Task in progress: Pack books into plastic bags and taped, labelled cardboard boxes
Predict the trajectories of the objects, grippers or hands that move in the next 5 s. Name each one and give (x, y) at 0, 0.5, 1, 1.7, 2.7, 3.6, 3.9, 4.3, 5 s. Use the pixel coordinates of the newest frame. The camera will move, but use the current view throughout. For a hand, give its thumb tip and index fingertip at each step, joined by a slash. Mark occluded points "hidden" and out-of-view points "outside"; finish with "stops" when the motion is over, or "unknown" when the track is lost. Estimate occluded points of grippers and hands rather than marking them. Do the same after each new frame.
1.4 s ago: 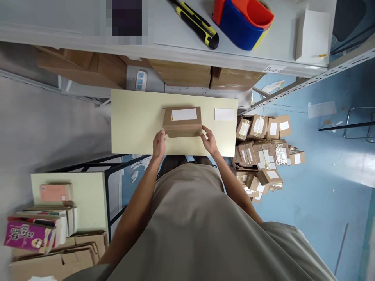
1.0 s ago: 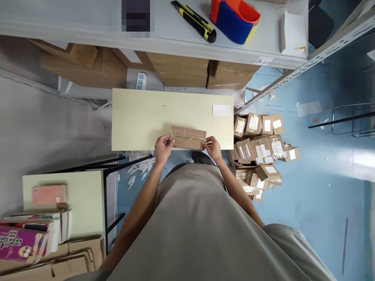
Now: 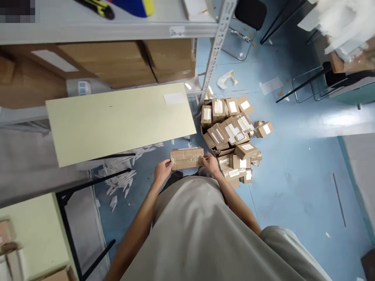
small taped cardboard box with label: (187, 158) (253, 148) (262, 139) hidden hidden hidden hidden hidden hidden
left hand: (174, 161)/(174, 162) (245, 157)/(243, 156) (225, 160)/(229, 153) (133, 195)/(130, 183) outside outside outside outside outside
right hand: (201, 156)/(202, 158) (265, 144)/(266, 143) (237, 149)/(235, 147) (137, 179)/(135, 178) outside outside outside outside outside

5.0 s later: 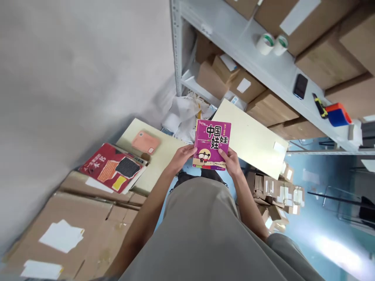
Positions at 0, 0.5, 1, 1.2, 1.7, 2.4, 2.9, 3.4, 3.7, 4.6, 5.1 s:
purple book: (212, 144) (261, 135) (265, 124) (268, 122) (275, 124) (271, 120) (276, 126) (269, 124) stops
left hand: (198, 148)/(200, 148) (254, 136)/(247, 138) (269, 131)/(261, 133) (268, 136)/(264, 134) (275, 122)/(262, 127) (269, 132)/(265, 127) (275, 124)/(262, 125) (273, 125)/(262, 126) (269, 134)/(263, 129) (273, 124)/(262, 123) (269, 135)/(267, 126)
right hand: (219, 149)/(216, 147) (271, 139)/(259, 138) (268, 129)/(262, 128) (267, 125)/(263, 128) (285, 126)/(274, 124) (269, 124)/(263, 127) (285, 128)/(274, 129) (276, 126)/(268, 124) (264, 127)/(261, 128) (278, 126)/(270, 124) (271, 125)/(264, 128)

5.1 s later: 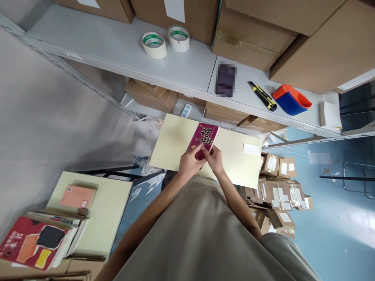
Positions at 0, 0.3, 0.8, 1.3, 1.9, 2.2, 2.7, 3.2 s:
purple book: (203, 140) (204, 146) (203, 145) (200, 154) (200, 146) (197, 147) (199, 145) (208, 148)
left hand: (206, 157)/(205, 144) (193, 147)/(190, 139) (189, 149)/(188, 144) (183, 152)/(180, 147) (185, 148)/(183, 146) (179, 142)/(180, 149) (197, 157)/(195, 147) (203, 163)/(203, 154)
right hand: (200, 146)/(202, 147) (212, 149)/(209, 147) (211, 152)/(208, 148) (212, 156)/(210, 143) (213, 151)/(213, 151) (213, 149)/(211, 154) (204, 153)/(205, 150) (201, 157)/(199, 155)

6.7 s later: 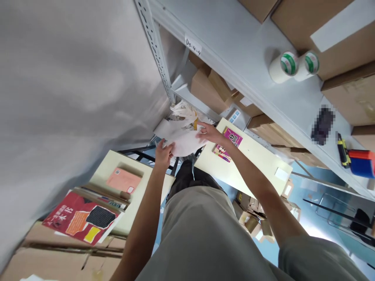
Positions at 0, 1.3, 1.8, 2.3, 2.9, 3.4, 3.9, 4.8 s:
purple book: (229, 144) (229, 144) (229, 144) (229, 144) (229, 144) (229, 144) (228, 142) (256, 163)
translucent white wrapping sheet: (183, 139) (323, 213) outside (278, 185) (265, 178) (254, 171) (249, 169) (275, 180)
right hand: (193, 136)/(194, 125) (297, 176)/(292, 166) (334, 186)/(326, 173) (283, 180)/(281, 173) (264, 182)/(261, 178) (228, 161)/(226, 163) (227, 161)/(225, 164) (257, 170)/(247, 168)

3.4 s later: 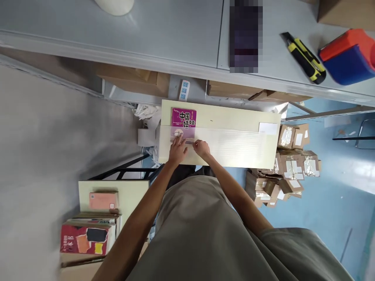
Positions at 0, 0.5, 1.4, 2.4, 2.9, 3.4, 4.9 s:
purple book: (183, 126) (183, 125) (214, 134) (235, 142) (237, 143) (236, 140) (233, 142)
translucent white wrapping sheet: (211, 146) (206, 145) (238, 146) (238, 146) (231, 146) (215, 145) (211, 146)
left hand: (186, 148)/(187, 139) (179, 126)/(172, 120) (212, 132)/(205, 132) (229, 140)/(226, 139) (228, 140)/(226, 139) (231, 143)/(229, 145) (237, 156)/(236, 148)
right hand: (193, 144)/(193, 147) (195, 144)/(195, 148) (228, 140)/(218, 142) (259, 146)/(258, 145) (248, 149)/(246, 151) (234, 150)/(231, 151) (235, 135)/(236, 134)

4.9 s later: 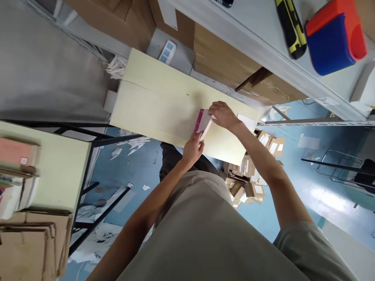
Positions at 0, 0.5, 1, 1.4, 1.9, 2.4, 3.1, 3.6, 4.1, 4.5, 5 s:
purple book: (203, 125) (185, 120) stops
translucent white wrapping sheet: (167, 112) (153, 109) (151, 109) (153, 106) (150, 112) (150, 112) (152, 109) (142, 107) (141, 103) (139, 106) (138, 108)
yellow and black utility knife: (291, 26) (291, 26) (291, 26) (291, 26) (291, 26) (277, 18) (214, 112) (182, 116) (175, 109) (174, 110) (167, 130)
left hand: (202, 141)/(204, 132) (179, 132)/(178, 139) (174, 134)/(173, 140) (166, 128)/(173, 118) (199, 106)/(205, 104) (289, 13)/(286, 20) (168, 125)/(170, 113) (166, 117)/(175, 110) (163, 113)/(174, 107) stops
right hand: (207, 118)/(208, 117) (184, 110)/(184, 102) (182, 108)/(182, 101) (185, 136)/(187, 126) (207, 116)/(210, 107) (279, 25)/(282, 14) (213, 116)/(216, 107) (179, 119)/(184, 113) (172, 111)/(178, 104) (173, 114)/(177, 106) (168, 137)/(169, 128)

